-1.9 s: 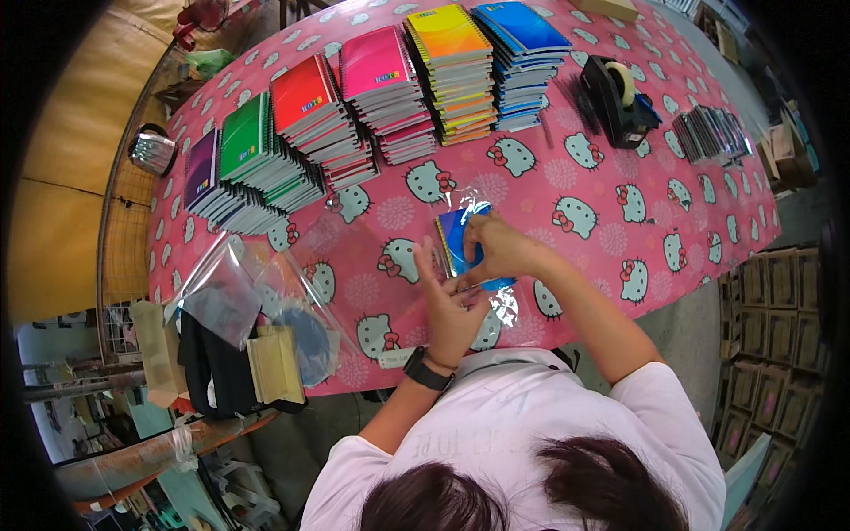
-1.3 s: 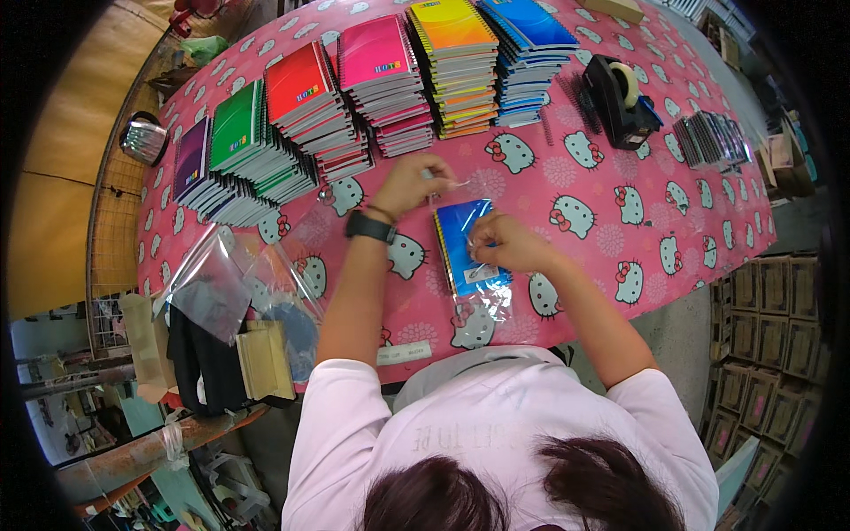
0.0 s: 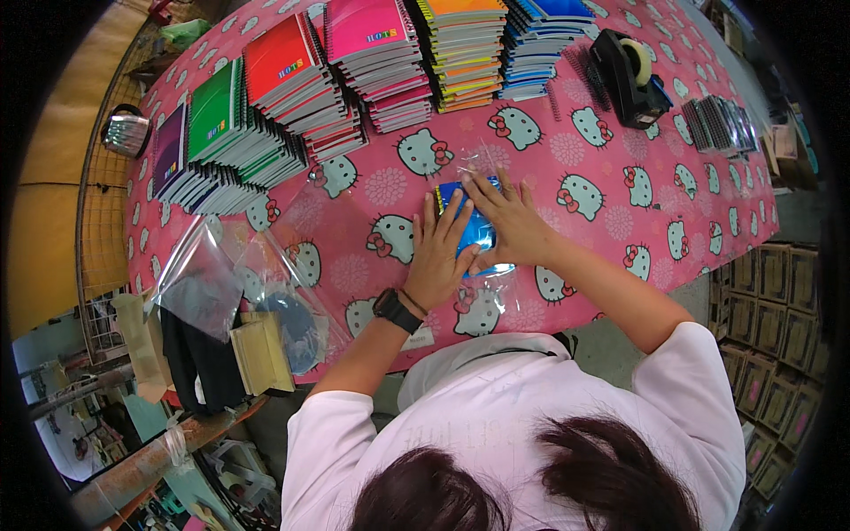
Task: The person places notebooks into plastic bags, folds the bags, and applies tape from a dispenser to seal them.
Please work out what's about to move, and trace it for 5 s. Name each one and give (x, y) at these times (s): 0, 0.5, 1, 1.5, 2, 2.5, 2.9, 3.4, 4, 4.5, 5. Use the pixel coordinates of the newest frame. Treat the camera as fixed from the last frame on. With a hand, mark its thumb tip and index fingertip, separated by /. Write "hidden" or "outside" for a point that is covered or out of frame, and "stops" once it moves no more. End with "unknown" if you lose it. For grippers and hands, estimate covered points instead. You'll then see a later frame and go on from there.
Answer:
plastic-wrapped notebook bundle: (475, 228) (472, 229) (469, 228) (472, 226) (481, 225) (478, 202) (485, 232) (472, 222) (472, 222) (476, 216) (471, 223)
left hand: (477, 247)/(469, 204) (484, 251)/(475, 198) (478, 247)/(469, 195) (484, 245)/(473, 195) (457, 234)/(423, 191) (476, 242)/(443, 187) (485, 266)/(475, 216) (432, 276)/(440, 236) (441, 289)/(447, 236) (459, 275)/(475, 222) (452, 280)/(467, 229)
right hand: (474, 271)/(468, 180) (561, 203)/(586, 150) (638, 82)/(643, 78) (542, 146)/(547, 137) (530, 238)/(525, 215) (496, 239)/(505, 166) (535, 258)/(544, 203) (523, 260)/(484, 238) (518, 276)/(471, 257) (500, 176)/(491, 172) (635, 93)/(639, 98)

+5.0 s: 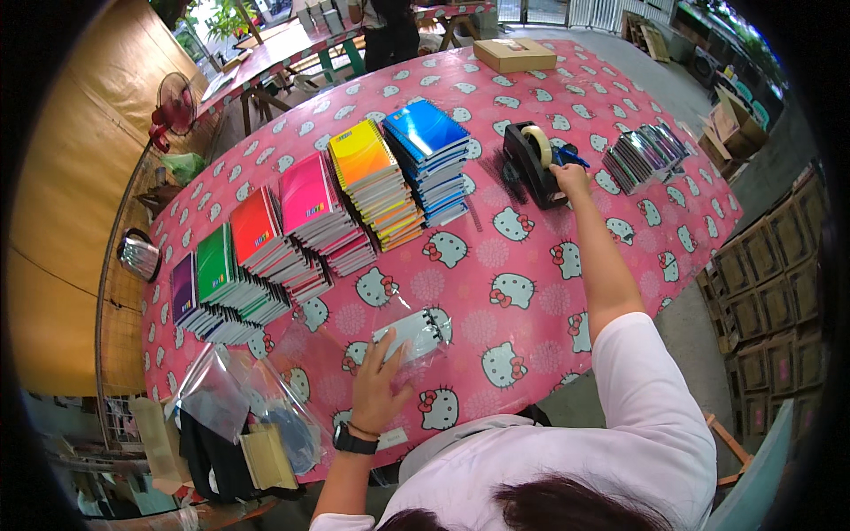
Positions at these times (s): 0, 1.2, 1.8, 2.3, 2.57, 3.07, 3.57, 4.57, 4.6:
left hand: (408, 384)/(408, 342) (416, 370)/(405, 330) (422, 354)/(384, 302) (404, 349)/(397, 330) (395, 338)/(365, 310) (433, 382)/(421, 348) (424, 385)/(417, 349) (411, 370)/(419, 325) (408, 365)/(424, 322)
right hand: (553, 170)/(560, 173) (457, 344)/(455, 325) (418, 308)/(405, 285) (414, 360)/(421, 336) (405, 335)/(417, 323) (546, 181)/(553, 172) (568, 187)/(569, 189) (454, 324)/(458, 320) (456, 321)/(460, 318)

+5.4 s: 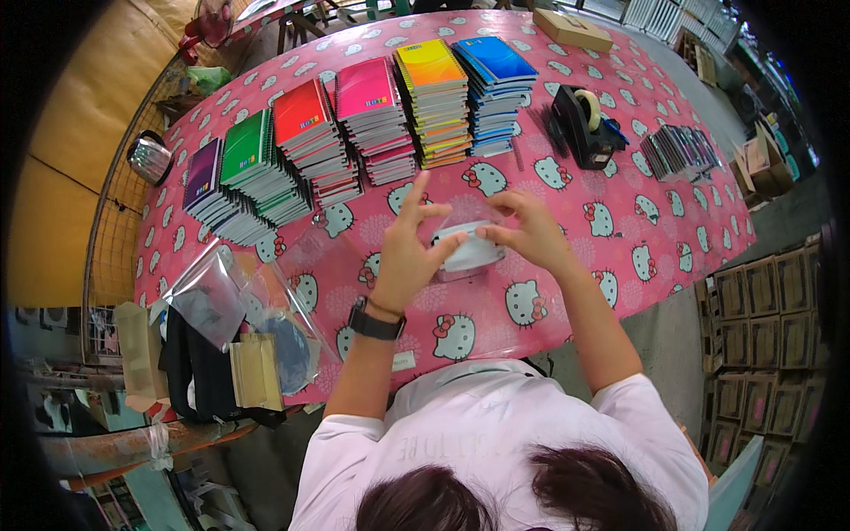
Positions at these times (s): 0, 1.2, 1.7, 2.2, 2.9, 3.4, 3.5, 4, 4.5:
left hand: (457, 239)/(420, 173) (439, 307)/(460, 259) (446, 301)/(477, 258) (447, 302)/(475, 258) (458, 311)/(483, 257) (461, 308)/(482, 258) (459, 307)/(478, 255) (476, 279)/(473, 242) (471, 229)/(475, 213)
right hand: (487, 225)/(484, 199) (522, 282)/(474, 268) (565, 152)/(558, 142) (598, 141)/(598, 148) (471, 250)/(508, 231) (497, 256)/(465, 243) (493, 256)/(459, 242) (496, 226)/(500, 197) (483, 228)/(480, 200)

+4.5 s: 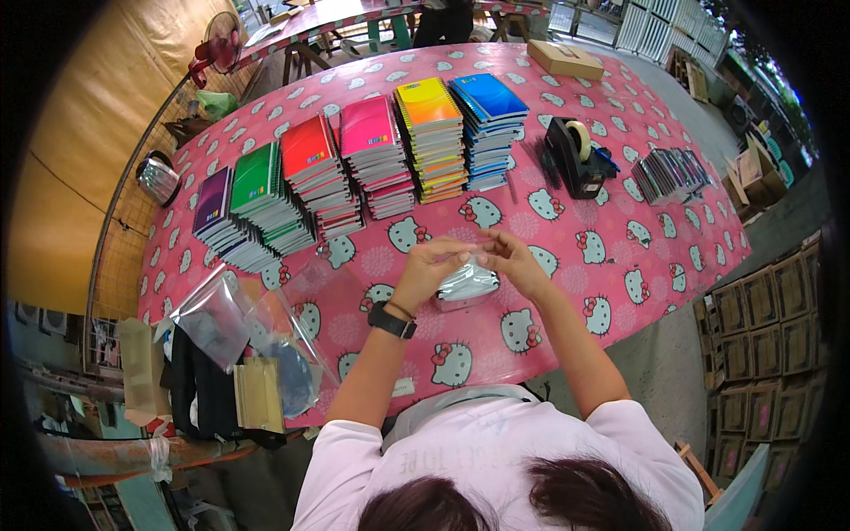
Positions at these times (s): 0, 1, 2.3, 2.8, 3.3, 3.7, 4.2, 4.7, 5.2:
plastic-wrapped notebook bundle: (466, 280) (467, 286) (461, 292) (464, 290) (468, 283) (600, 247) (720, 164) (695, 164) (695, 164)
left hand: (466, 261)/(470, 245) (457, 287)/(457, 272) (468, 336)/(476, 298) (466, 342)/(476, 293) (453, 315)/(457, 257) (598, 251)/(580, 236) (566, 273)/(559, 262) (484, 279)/(477, 282) (380, 332)/(369, 330)
right hand: (478, 259)/(475, 233) (466, 293)/(477, 281) (585, 197)/(586, 204) (463, 290)/(490, 272) (500, 299)/(496, 300) (587, 271)/(602, 242) (707, 178)/(727, 167) (668, 163)/(671, 152) (483, 286)/(473, 280)

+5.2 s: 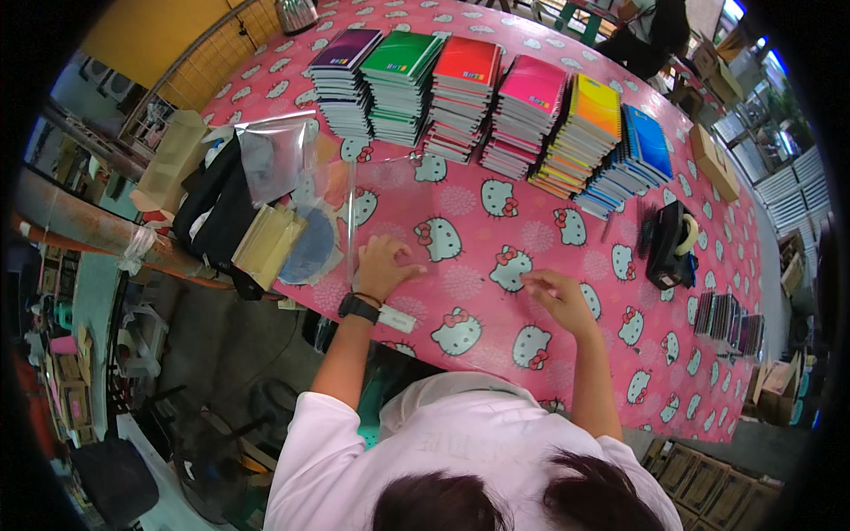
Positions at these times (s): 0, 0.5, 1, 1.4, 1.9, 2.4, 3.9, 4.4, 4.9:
clear plastic sheet: (392, 226) (399, 243) (468, 261) (488, 282) (441, 256) (487, 280) stops
purple spiral notebooks: (345, 49) (345, 49) (345, 49) (345, 49) (345, 49) (328, 60) (474, 279) stops
green spiral notebooks: (402, 54) (402, 54) (402, 54) (402, 54) (402, 54) (402, 54) (487, 252) stops
left hand: (413, 261)/(405, 253) (358, 225)/(364, 223) (497, 304)/(500, 297) (493, 264)/(506, 238) (465, 287)/(468, 250) (376, 247)/(361, 213) (475, 256)/(472, 234) stops
right hand: (531, 288)/(526, 277) (395, 275)/(389, 251) (576, 271)/(583, 257) (496, 300)/(512, 267) (483, 203)/(479, 185) (330, 83)/(328, 81) (496, 125)/(507, 118) (469, 97)/(473, 71) (481, 76)/(478, 62)

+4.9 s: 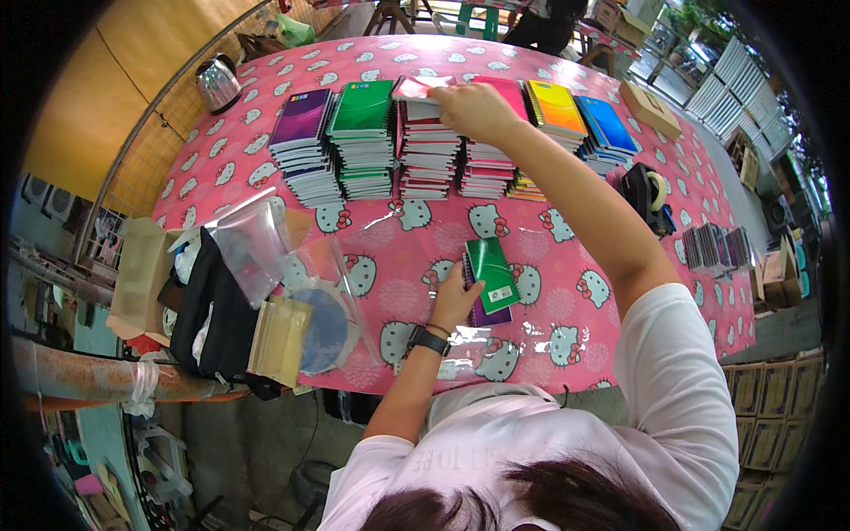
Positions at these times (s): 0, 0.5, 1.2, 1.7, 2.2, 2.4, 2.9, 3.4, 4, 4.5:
green spiral notebooks: (491, 275) (489, 274) (490, 246) (487, 246) (481, 245) hidden hidden hidden hidden hidden
red spiral notebooks: (425, 90) (447, 108) (490, 288) (488, 288) (486, 288) hidden hidden hidden hidden hidden
pink spiral notebooks: (502, 96) (499, 98) (496, 102) (483, 100) (521, 164) (482, 283) (489, 284) (497, 324) (518, 300) hidden
yellow spiral notebooks: (556, 108) (556, 108) (556, 108) (556, 108) (556, 108) (556, 108) (551, 98) (493, 279) (492, 287) (508, 327)
blue spiral notebooks: (606, 123) (606, 123) (606, 123) (606, 123) (606, 123) (606, 123) (606, 123) (606, 123) (600, 119) (497, 283)
left hand: (479, 284)/(469, 263) (478, 281)/(467, 261) (483, 279)/(477, 269) (481, 277)/(475, 268) (470, 266)/(466, 275) (465, 268)/(461, 268) (482, 277)/(471, 268) (447, 256)/(474, 266) (483, 278)/(476, 271) (494, 279)/(478, 264)
right hand: (445, 110)/(437, 97) (471, 117)/(474, 93) (507, 134)/(507, 109) (498, 132)/(492, 104) (545, 152)/(528, 131) (493, 256)/(488, 243) (537, 126)/(528, 119) (516, 287)/(525, 288) (600, 135)/(605, 127) (502, 302)/(521, 269)

